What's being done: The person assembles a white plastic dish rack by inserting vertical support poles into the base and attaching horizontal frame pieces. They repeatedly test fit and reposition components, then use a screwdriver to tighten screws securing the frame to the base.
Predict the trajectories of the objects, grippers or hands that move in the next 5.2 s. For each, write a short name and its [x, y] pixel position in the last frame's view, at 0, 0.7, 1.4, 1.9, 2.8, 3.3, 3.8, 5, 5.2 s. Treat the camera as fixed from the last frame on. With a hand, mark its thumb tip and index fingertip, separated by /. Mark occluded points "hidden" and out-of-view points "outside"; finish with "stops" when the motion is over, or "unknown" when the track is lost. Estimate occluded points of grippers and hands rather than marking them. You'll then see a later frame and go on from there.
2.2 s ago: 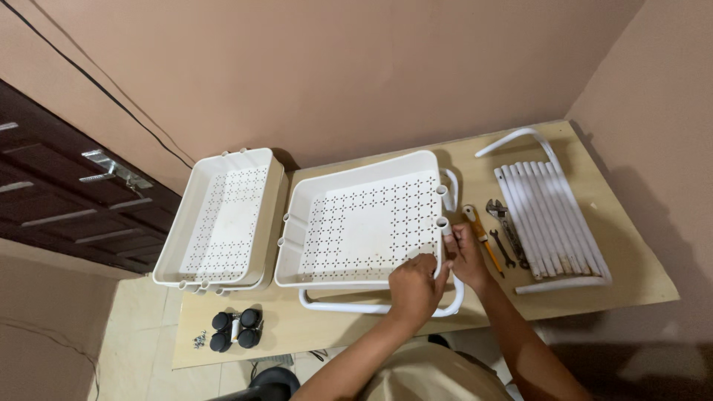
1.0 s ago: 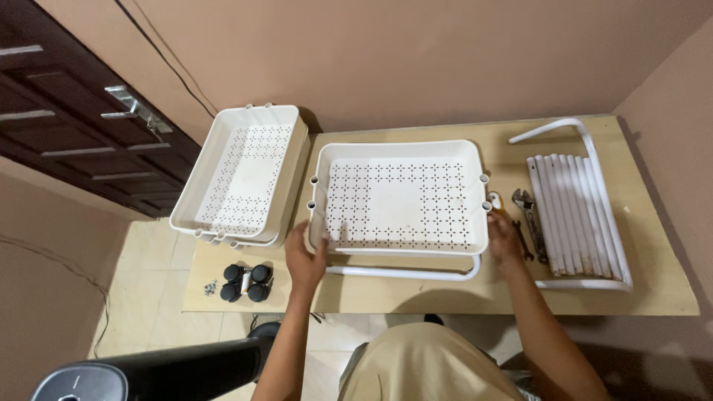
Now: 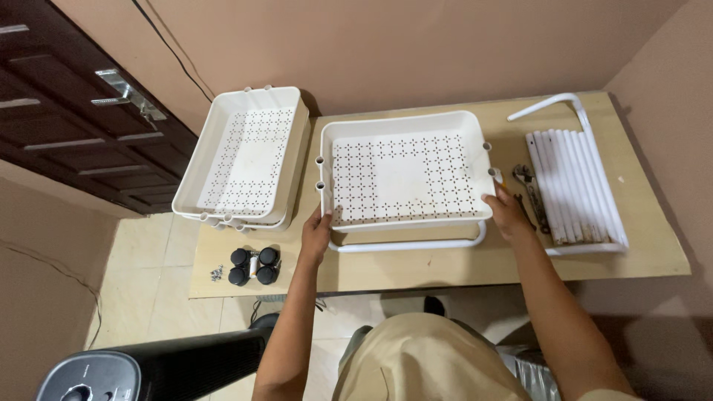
white perforated plastic basket: [404, 174] [403, 172] [401, 173] [401, 172] [402, 171] [403, 172] [405, 171] [404, 144] [403, 140]
white U-shaped base tube: [407, 245] [406, 245] [405, 245] [403, 244] [404, 244] [406, 245] [408, 243] [412, 222] [411, 220]
left hand: [329, 213]/[329, 202] [328, 210]/[328, 199] [324, 207]/[327, 199] [323, 206]/[321, 197] [322, 212]/[315, 194] [324, 207]/[317, 193] [361, 228]/[322, 206] [399, 190]/[378, 173] [394, 188]/[376, 170]
right hand: [484, 198]/[482, 179] [482, 195]/[482, 177] [485, 192]/[479, 184] [488, 218]/[487, 220] [475, 229]/[480, 227] [476, 229]/[479, 227] [476, 228]/[477, 227] [493, 194]/[492, 218] [486, 194]/[489, 214]

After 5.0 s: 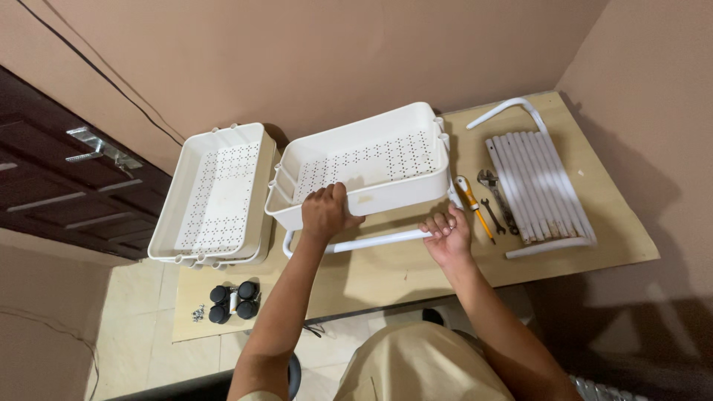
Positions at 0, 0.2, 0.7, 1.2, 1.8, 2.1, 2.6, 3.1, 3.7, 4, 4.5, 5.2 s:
white perforated plastic basket: [362, 167] [362, 164] [365, 162] [372, 177] [376, 190] stops
white U-shaped base tube: [373, 241] [374, 239] [374, 233] [382, 253] [390, 261] stops
left hand: [363, 211]/[338, 198] [359, 210]/[338, 195] [362, 209]/[345, 186] [376, 228]/[360, 212] [384, 243]/[372, 231] [385, 244]/[373, 234] [349, 251]/[318, 240] [313, 267]/[306, 259] [309, 274]/[304, 269] [354, 294]/[343, 268] [330, 221]/[313, 197] [364, 232]/[345, 213]
right hand: [452, 204]/[455, 227] [448, 205]/[453, 223] [448, 208]/[453, 225] [460, 223]/[453, 236] [456, 238]/[457, 245] [453, 237]/[458, 243] [464, 241]/[464, 242] [462, 243]/[464, 246] [470, 246]/[473, 252] [426, 263]/[428, 252] [397, 258]/[360, 265] [509, 200]/[516, 195]

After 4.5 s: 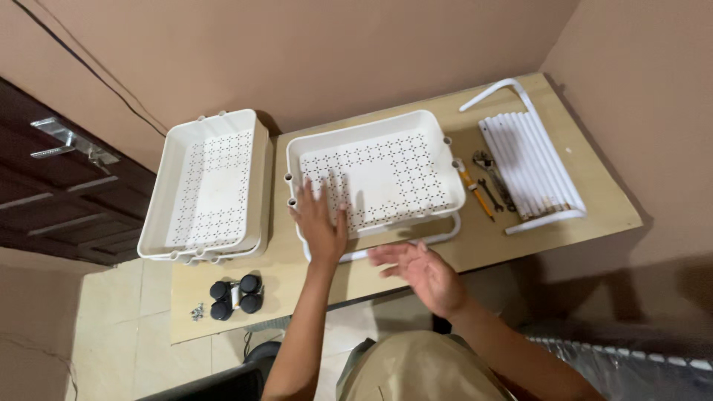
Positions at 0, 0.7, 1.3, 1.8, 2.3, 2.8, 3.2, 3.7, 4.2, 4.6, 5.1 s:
white perforated plastic basket: [373, 176] [373, 176] [373, 176] [373, 176] [379, 180] [394, 174] [397, 170] stops
straight white support pole: [502, 170] [502, 170] [512, 165] [527, 144] [429, 97] [353, 112] [348, 110] [293, 116] [281, 118] [272, 115] [251, 116]
left hand: [343, 206]/[324, 182] [379, 216]/[360, 197] [400, 227]/[379, 211] [386, 227]/[364, 212] [312, 205]/[293, 192] [296, 181]/[288, 169] [307, 178]/[293, 164] [311, 180]/[296, 169] stops
right hand: [424, 240]/[384, 249] [506, 178]/[512, 173] [501, 174]/[517, 173] [530, 142]/[515, 146] [409, 130]/[406, 115] [334, 121]/[343, 117] [325, 124]/[338, 120] [287, 147]/[289, 135] [280, 152]/[289, 143] [268, 137]/[272, 130] [239, 124]/[257, 127]

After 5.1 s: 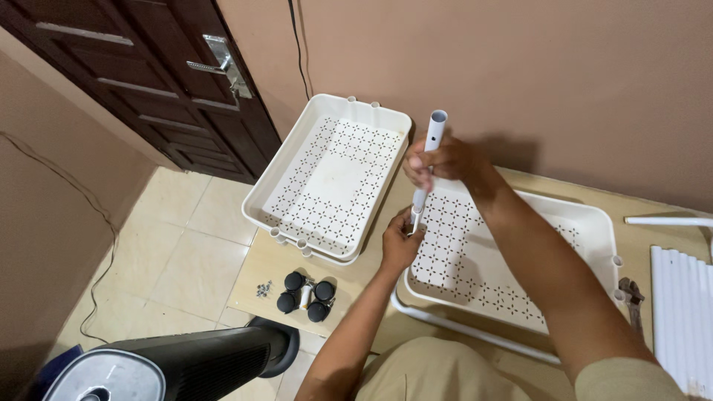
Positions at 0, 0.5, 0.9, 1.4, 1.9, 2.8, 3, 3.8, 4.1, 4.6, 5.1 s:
white perforated plastic basket: [509, 258] [508, 260] [508, 260] [508, 256] [509, 256] [512, 255] [522, 255] [509, 237] [516, 253] [518, 261] [512, 257]
white U-shaped base tube: [474, 332] [474, 332] [474, 332] [474, 332] [474, 332] [472, 351] [471, 364] [537, 373] [551, 387] outside outside
white U-shaped base tube: hidden hidden hidden hidden hidden [428, 170] [428, 175] [421, 231] [429, 248] [435, 263] [426, 254]
straight white support pole: [429, 162] [431, 176] [430, 176] [429, 174] [432, 175] [579, 180] [605, 181] [561, 262] [534, 315] [513, 344] [517, 334]
left hand: [422, 230]/[414, 207] [420, 230]/[410, 208] [420, 233]/[411, 213] [422, 229]/[412, 207] [423, 231]/[412, 209] [439, 237]/[435, 211] [452, 239]/[448, 226] [466, 313]/[460, 297] [464, 331]/[457, 320] [468, 341]/[462, 333] [459, 345]/[454, 320]
right hand: [410, 163]/[425, 173] [411, 155]/[428, 177] [420, 152]/[424, 175] [407, 174]/[429, 186] [417, 162]/[425, 182] [596, 157]/[603, 192] [634, 147]/[635, 195] [556, 291]/[563, 272] [529, 349]/[540, 320] [489, 359]/[516, 352] [495, 310]/[498, 340]

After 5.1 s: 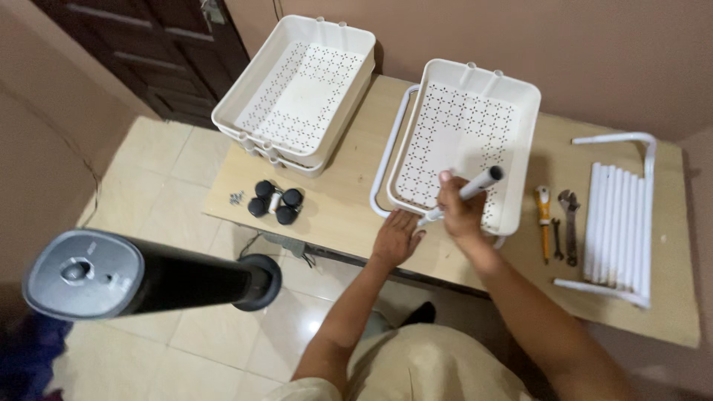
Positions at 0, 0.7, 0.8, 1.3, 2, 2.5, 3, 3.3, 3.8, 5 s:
white U-shaped base tube: [498, 241] [455, 240] [455, 240] [455, 240] [455, 240] [455, 240] [455, 240] [454, 247] [490, 251] hidden
white U-shaped base tube: [390, 145] [391, 147] [390, 146] [390, 146] [389, 145] [389, 147] [387, 150] [387, 145] [386, 164] [400, 187]
straight white support pole: [462, 194] [483, 199] [481, 199] [526, 186] [559, 194] [538, 199] [491, 197] [485, 193] [509, 200] [599, 170]
left hand: [423, 233]/[419, 213] [427, 240]/[424, 215] [427, 240]/[424, 216] [428, 239]/[425, 215] [427, 239]/[423, 212] [427, 241]/[422, 214] [404, 233]/[402, 210] [396, 182]/[392, 181] [415, 196]/[405, 188] [493, 248]/[450, 217]
right hand: [443, 175]/[448, 203] [463, 196]/[476, 213] [459, 205]/[482, 215] [528, 164]/[531, 204] [569, 187]/[561, 188] [525, 194]/[525, 196] [470, 194]/[471, 194] [464, 194]/[465, 192] [487, 203]/[488, 195] [589, 154]/[606, 172]

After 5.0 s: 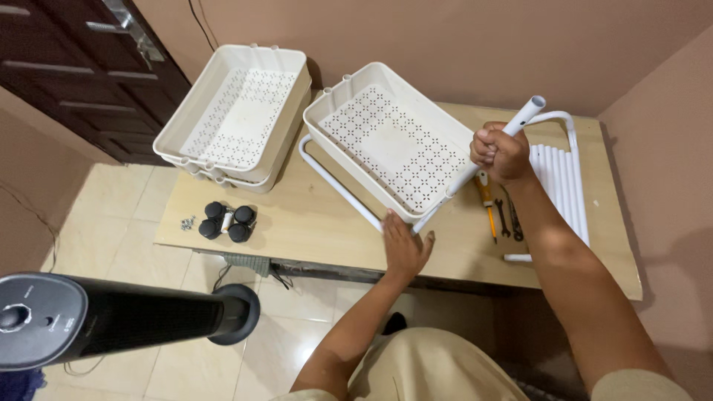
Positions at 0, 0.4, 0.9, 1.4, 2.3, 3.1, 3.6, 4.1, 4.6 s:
straight white support pole: [496, 145] [497, 154] [498, 153] [501, 150] [503, 136] [507, 134] [510, 139] [496, 163] [481, 177]
left hand: [432, 234]/[391, 211] [417, 231]/[393, 212] [419, 230]/[394, 209] [419, 229]/[396, 209] [419, 228]/[395, 207] [419, 228]/[395, 208] [421, 227]/[395, 203] [304, 242]/[290, 226] [178, 213]/[175, 207]
right hand: [485, 133]/[502, 146] [489, 150]/[504, 162] [487, 139]/[498, 154] [491, 146]/[506, 156] [492, 125]/[496, 131] [498, 122]/[495, 125] [499, 125]/[503, 133] [502, 150]/[499, 149] [463, 244]/[446, 245]

